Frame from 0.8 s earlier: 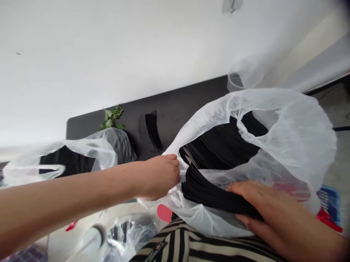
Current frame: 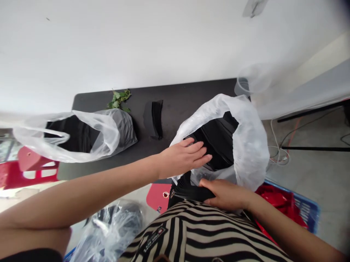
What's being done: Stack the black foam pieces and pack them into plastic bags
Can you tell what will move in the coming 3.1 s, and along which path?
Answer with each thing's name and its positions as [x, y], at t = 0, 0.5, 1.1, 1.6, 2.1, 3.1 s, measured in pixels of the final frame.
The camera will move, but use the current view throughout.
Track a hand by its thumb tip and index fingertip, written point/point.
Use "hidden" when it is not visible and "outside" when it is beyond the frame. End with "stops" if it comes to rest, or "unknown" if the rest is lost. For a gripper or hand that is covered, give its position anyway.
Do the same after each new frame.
stack of black foam pieces: [197, 193] [200, 195] [195, 196] [202, 195] [210, 195] [199, 196]
stack of black foam pieces: [197, 151] [201, 157] [199, 170] [192, 178] [134, 127] [165, 170]
left hand: [194, 163]/[207, 160] [197, 159]/[199, 159] [190, 161]/[202, 160] [177, 166]/[192, 173] [106, 127]/[123, 118] [160, 170]/[159, 154]
right hand: [208, 204]/[202, 191] [208, 207]/[202, 192] [211, 204]/[202, 195] [212, 209]/[201, 197] [214, 203]/[205, 189] [214, 209]/[203, 189]

